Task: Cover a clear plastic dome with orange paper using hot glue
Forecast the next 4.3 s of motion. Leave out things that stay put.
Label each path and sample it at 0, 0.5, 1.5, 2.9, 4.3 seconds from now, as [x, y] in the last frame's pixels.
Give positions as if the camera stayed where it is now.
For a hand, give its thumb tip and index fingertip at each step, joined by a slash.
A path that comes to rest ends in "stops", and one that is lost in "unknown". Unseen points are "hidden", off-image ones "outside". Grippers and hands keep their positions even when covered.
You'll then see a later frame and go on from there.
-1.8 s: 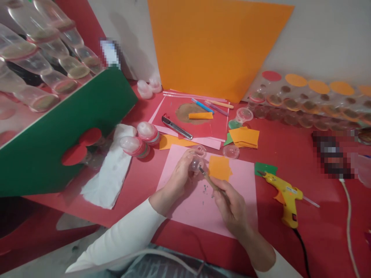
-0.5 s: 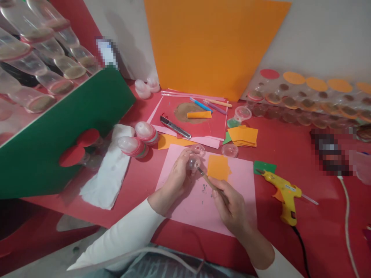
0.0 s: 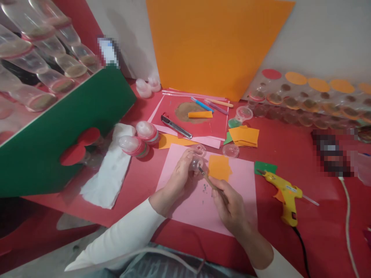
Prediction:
clear plastic dome: [196, 165] [197, 166] [184, 157] [184, 162] [184, 163]
thin brown-handled craft tool: [213, 185] [215, 186] [212, 187] [207, 201] [207, 201]
left hand: [197, 151]/[200, 155] [198, 151]/[201, 155] [181, 144]/[187, 147] [177, 145]/[191, 155] [180, 145]/[193, 156]
right hand: [215, 190]/[206, 180] [215, 189]/[206, 179] [216, 192]/[208, 187] [212, 146]/[213, 150] [202, 154]/[201, 159]

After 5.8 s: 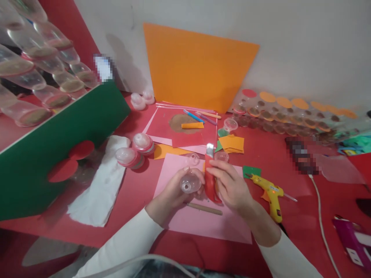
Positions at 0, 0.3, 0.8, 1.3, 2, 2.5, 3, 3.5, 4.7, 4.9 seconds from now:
clear plastic dome: [190, 183] [189, 187] [194, 191] [195, 186] [182, 171] [175, 166] [178, 167] [180, 167] [187, 172] [187, 172]
red and black utility knife: [210, 176] [209, 181] [218, 179] [227, 173] [215, 173] [208, 178] [209, 178] [212, 187] [208, 184] [208, 185]
left hand: [192, 166]/[202, 185] [193, 168]/[202, 189] [198, 173]/[206, 193] [200, 169]/[207, 186] [183, 154]/[189, 163] [171, 148]/[183, 159] [173, 150]/[184, 158] [178, 152]/[188, 160] [189, 166]/[190, 170] [189, 167]/[190, 170]
right hand: [217, 175]/[203, 170] [216, 180]/[210, 171] [214, 178]/[211, 173] [221, 182]/[219, 165] [214, 191]/[209, 173] [215, 191]/[208, 184] [213, 192]/[212, 188] [213, 192]/[208, 181] [216, 190]/[207, 176] [217, 189]/[207, 176]

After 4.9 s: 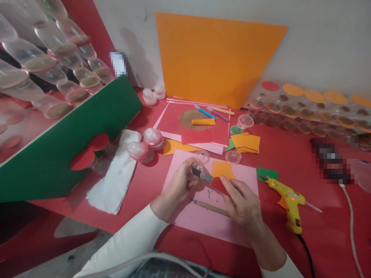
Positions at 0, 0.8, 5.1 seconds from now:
red and black utility knife: [217, 184] [275, 189] [254, 192]
left hand: [198, 164]/[199, 168] [199, 155]/[200, 168] [205, 160]/[204, 167]
right hand: [227, 189]/[217, 175] [263, 193]/[265, 173] unknown

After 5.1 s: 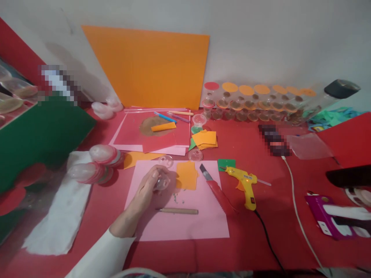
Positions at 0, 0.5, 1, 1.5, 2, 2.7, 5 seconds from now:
clear plastic dome: [161, 181] [162, 185] [168, 207] hidden hidden hidden hidden
red-handled snips: hidden hidden [257, 210] [171, 195] [181, 219] [177, 212] [180, 203]
left hand: [160, 169]/[166, 175] [167, 177]/[169, 175] [179, 199]/[180, 201] [177, 201]/[176, 206] [188, 230]/[178, 232] [180, 225]/[174, 225] [181, 210]/[187, 215]

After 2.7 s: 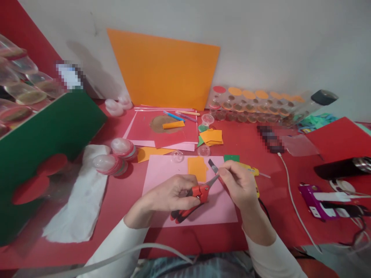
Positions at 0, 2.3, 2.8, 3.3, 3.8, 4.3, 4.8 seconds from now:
red-handled snips: [199, 193] [198, 188] [197, 189] [199, 188] [200, 181] [222, 171] [213, 183]
left hand: [203, 203]/[194, 206] [201, 192]/[204, 199] [195, 194]/[199, 198] [201, 194]/[204, 197] [202, 187]/[200, 197] [177, 173]/[180, 164] [169, 157]/[184, 161]

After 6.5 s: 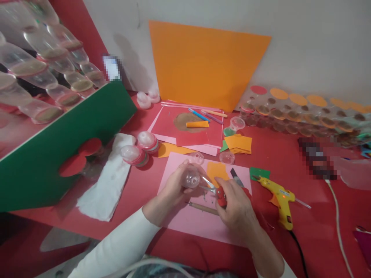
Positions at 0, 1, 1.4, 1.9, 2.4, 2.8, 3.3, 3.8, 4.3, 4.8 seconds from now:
left hand: [194, 156]/[202, 175] [197, 165]/[200, 178] [197, 166]/[199, 177] [197, 167]/[198, 176] [197, 164]/[197, 175] [197, 165]/[198, 177] [199, 167]/[199, 178] [197, 164]/[199, 178] [198, 169]/[199, 178] [199, 171]/[201, 178]

